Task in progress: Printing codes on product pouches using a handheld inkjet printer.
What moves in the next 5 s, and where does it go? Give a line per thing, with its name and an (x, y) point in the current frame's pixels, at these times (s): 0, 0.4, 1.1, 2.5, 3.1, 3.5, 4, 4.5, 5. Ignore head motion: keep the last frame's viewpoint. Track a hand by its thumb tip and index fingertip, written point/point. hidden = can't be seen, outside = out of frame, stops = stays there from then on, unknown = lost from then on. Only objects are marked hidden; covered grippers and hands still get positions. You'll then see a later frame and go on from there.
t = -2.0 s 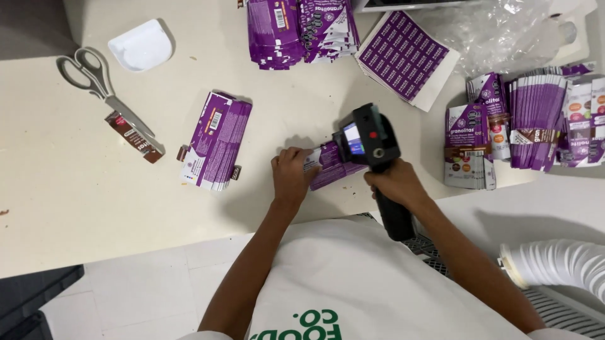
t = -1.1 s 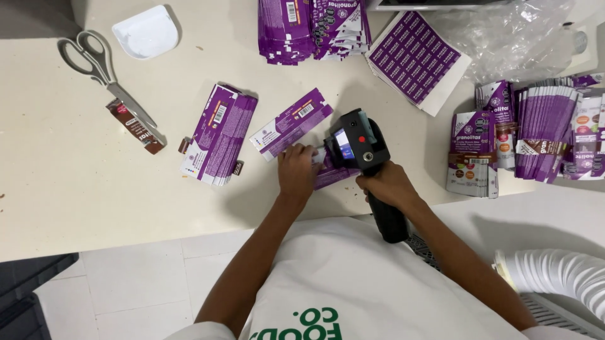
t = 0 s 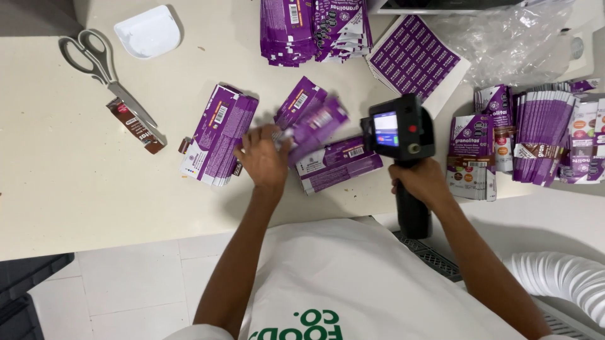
black handheld inkjet printer: (405, 147) (378, 152) (381, 154) (404, 147) (410, 144) (360, 159) (418, 138) (364, 161) (429, 143)
purple and white pouch: (307, 131) (297, 125) hidden hidden hidden hidden hidden hidden hidden
purple and white pouch: (337, 157) (337, 157) (294, 130) hidden hidden hidden hidden hidden hidden
purple and white pouch: hidden hidden hidden (329, 150) (288, 120) hidden hidden hidden hidden
purple and white pouch: hidden hidden hidden hidden (323, 141) (296, 129) hidden hidden hidden
purple and white pouch: hidden hidden hidden hidden hidden hidden (338, 154) (289, 114) (289, 114)
left hand: (288, 142)/(277, 132) (321, 165)/(314, 155) (321, 167)/(316, 162) (305, 156)/(303, 156) (306, 157)/(299, 148) (321, 167)/(315, 154) (317, 163)/(314, 156) (320, 168)/(312, 156) (291, 147)/(287, 145)
right hand: (389, 173)/(393, 179) (371, 178)/(375, 182) (373, 181)/(378, 186) (393, 174)/(395, 180) (394, 173)/(398, 178) (357, 184)/(361, 187) (396, 169)/(407, 167) (361, 187)/(365, 191) (401, 176)/(416, 166)

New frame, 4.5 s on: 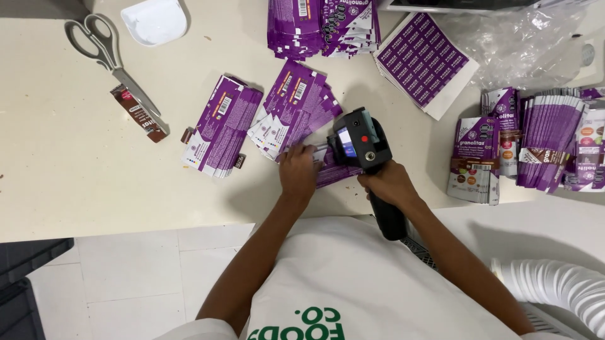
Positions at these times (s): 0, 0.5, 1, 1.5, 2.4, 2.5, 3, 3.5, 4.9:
black handheld inkjet printer: (366, 158) (432, 142) (370, 159) (422, 146) (434, 148) (429, 149) (374, 157) (422, 149) (442, 156)
loose stack of purple pouches: (335, 169) (335, 169) (335, 169) (335, 169) (348, 162) (345, 164) (345, 164) (345, 164) (354, 167)
purple and white pouch: hidden (319, 133) (304, 125) hidden hidden hidden hidden hidden hidden
purple and white pouch: hidden hidden (335, 155) (302, 117) (295, 114) (295, 114) (295, 114) hidden hidden
purple and white pouch: hidden hidden hidden (343, 162) (332, 158) (332, 158) (331, 154) (315, 125) (305, 125)
left hand: (321, 163)/(314, 151) (293, 142)/(289, 139) (326, 165)/(321, 153) (313, 142)/(307, 131) (350, 179)/(341, 186) (329, 171)/(327, 163) (323, 160)/(316, 144) (295, 132)/(286, 121) (348, 154)/(349, 130)
right hand: (362, 183)/(366, 188) (403, 174)/(419, 165) (365, 185)/(369, 190) (393, 169)/(413, 164) (403, 174)/(419, 172) (400, 175)/(413, 175) (363, 184)/(367, 190) (398, 176)/(403, 176) (412, 184)/(422, 181)

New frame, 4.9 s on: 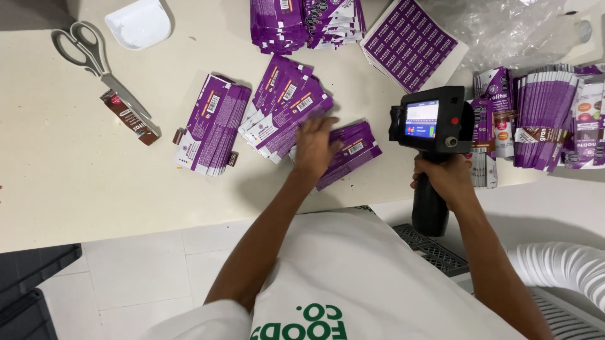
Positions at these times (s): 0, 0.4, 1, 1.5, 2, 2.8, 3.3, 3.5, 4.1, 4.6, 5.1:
black handheld inkjet printer: (432, 140) (367, 157) (369, 147) (395, 133) (394, 132) (392, 130) (373, 140) (396, 130) (393, 132) (376, 136) (356, 145)
loose stack of purple pouches: (342, 157) (330, 153) stops
purple and white pouch: (340, 155) (326, 152) (300, 113) hidden hidden hidden hidden hidden hidden hidden hidden
purple and white pouch: hidden hidden hidden hidden (332, 144) (287, 107) hidden hidden hidden hidden hidden
purple and white pouch: hidden hidden hidden hidden hidden (327, 141) (294, 109) (294, 109) hidden hidden hidden
purple and white pouch: hidden hidden hidden hidden hidden hidden (331, 144) (312, 119) (298, 110) hidden hidden
purple and white pouch: hidden hidden hidden hidden hidden hidden hidden hidden (327, 137) (297, 116) hidden
purple and white pouch: hidden hidden hidden hidden hidden hidden hidden hidden hidden (331, 143) (291, 107)
left hand: (340, 145)/(338, 121) (320, 167)/(311, 159) (319, 162)/(312, 149) (287, 134)/(277, 124) (316, 164)/(308, 156) (308, 152)/(304, 146) (316, 154)/(310, 144) (293, 136)/(285, 124) (306, 145)/(303, 141) (317, 148)/(313, 140) (316, 153)/(312, 141)
right hand: (404, 170)/(414, 167) (363, 183)/(371, 188) (363, 175)/(370, 179) (385, 159)/(390, 166) (386, 160)/(390, 163) (381, 156)/(387, 164) (367, 166)/(372, 171) (386, 157)/(388, 163) (383, 159)/(386, 166) (367, 162)/(373, 166) (353, 172)/(356, 176)

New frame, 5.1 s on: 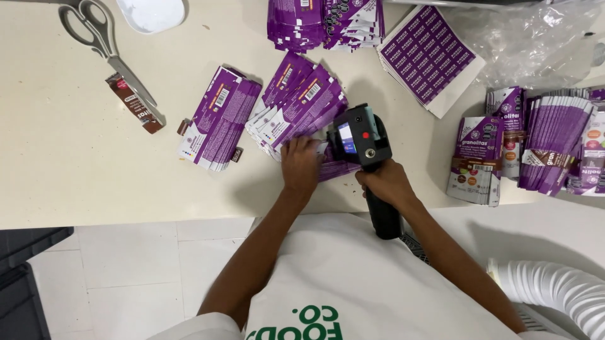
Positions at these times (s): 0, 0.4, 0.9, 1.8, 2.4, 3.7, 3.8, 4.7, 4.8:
black handheld inkjet printer: (365, 154) (363, 156) (374, 154) (364, 156) (432, 145) (439, 147) (435, 147) (445, 147) (444, 147)
loose stack of purple pouches: (336, 164) (336, 164) (336, 164) (336, 164) (336, 164) (336, 164) (351, 158) (342, 153) (347, 155)
purple and white pouch: hidden (329, 149) (301, 113) hidden hidden hidden hidden hidden hidden
purple and white pouch: hidden hidden hidden (329, 150) (315, 115) stops
left hand: (321, 156)/(319, 144) (321, 156)/(318, 145) (324, 160)/(318, 147) (324, 160)/(319, 148) (292, 121)/(285, 105) (334, 131)/(335, 127) (338, 141)/(337, 134) (340, 162)/(333, 161) (346, 161)/(349, 170)
right hand: (358, 181)/(362, 185) (357, 181)/(359, 185) (365, 181)/(371, 185) (360, 182)/(364, 185) (400, 170)/(417, 164) (406, 171)/(423, 163) (403, 171)/(420, 165) (412, 172)/(427, 168) (411, 174)/(426, 169)

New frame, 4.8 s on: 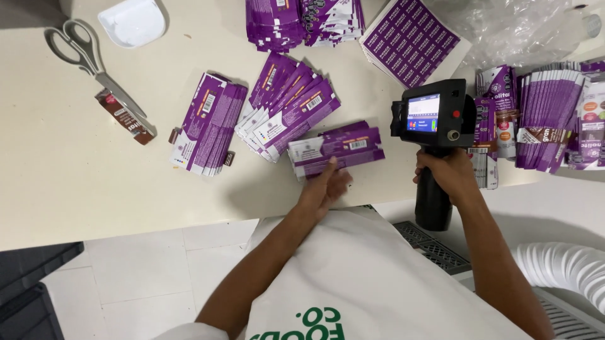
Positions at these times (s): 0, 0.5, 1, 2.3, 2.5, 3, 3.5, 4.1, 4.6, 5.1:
black handheld inkjet printer: (433, 133) (379, 148) (379, 149) (415, 137) (415, 137) (384, 143) (384, 135) (410, 132) (355, 156) (388, 144)
purple and white pouch: (336, 147) (336, 147) (335, 144) (307, 113) (301, 108) (296, 108) hidden hidden hidden hidden
purple and white pouch: hidden hidden hidden hidden hidden (329, 147) (295, 111) (295, 111) hidden hidden
purple and white pouch: hidden hidden hidden hidden hidden hidden (332, 146) (331, 143) (292, 110) (292, 110)
left hand: (336, 156)/(341, 165) (321, 156)/(319, 140) (320, 155)/(318, 144) (300, 128)/(265, 88) (293, 122)/(259, 78) (322, 147)/(308, 128) (314, 156)/(310, 143) (310, 149)/(307, 145) (316, 162)/(308, 152) (315, 163)/(309, 152)
right hand: (402, 163)/(418, 158) (368, 175)/(372, 182) (368, 174)/(372, 181) (381, 161)/(404, 154) (381, 159)/(404, 155) (369, 169)/(379, 176) (375, 164)/(381, 169) (382, 163)/(399, 159) (354, 182)/(360, 184) (379, 170)/(382, 177)

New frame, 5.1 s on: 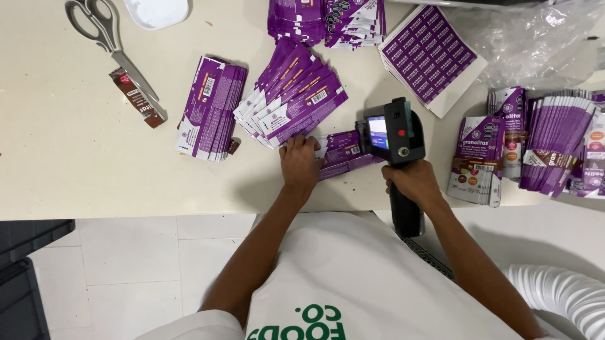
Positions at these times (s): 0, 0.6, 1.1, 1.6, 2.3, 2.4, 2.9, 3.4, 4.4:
black handheld inkjet printer: (397, 149) (403, 143) (382, 145) (365, 154) (382, 150) (365, 155) (397, 147) (405, 144) (365, 156)
purple and white pouch: (338, 145) (329, 134) (306, 114) hidden hidden hidden hidden hidden hidden
purple and white pouch: hidden hidden (337, 146) (305, 118) hidden hidden hidden hidden hidden
purple and white pouch: hidden hidden hidden (329, 147) (309, 116) (309, 116) hidden hidden hidden
purple and white pouch: hidden hidden hidden hidden (335, 148) (329, 149) (308, 113) (304, 109) hidden
purple and white pouch: hidden hidden hidden hidden hidden hidden (336, 148) (334, 140) (308, 116)
left hand: (320, 162)/(316, 150) (305, 146)/(303, 144) (321, 152)/(318, 142) (321, 156)/(316, 142) (318, 149)/(312, 142) (321, 160)/(316, 150) (291, 131)/(283, 118) (314, 153)/(307, 143) (323, 159)/(317, 147)
right hand: (385, 175)/(388, 181) (393, 170)/(395, 175) (373, 171)/(376, 176) (359, 179)/(364, 182) (373, 176)/(377, 181) (360, 181)/(365, 184) (384, 172)/(390, 178) (390, 168)/(395, 175) (359, 180)/(363, 184)

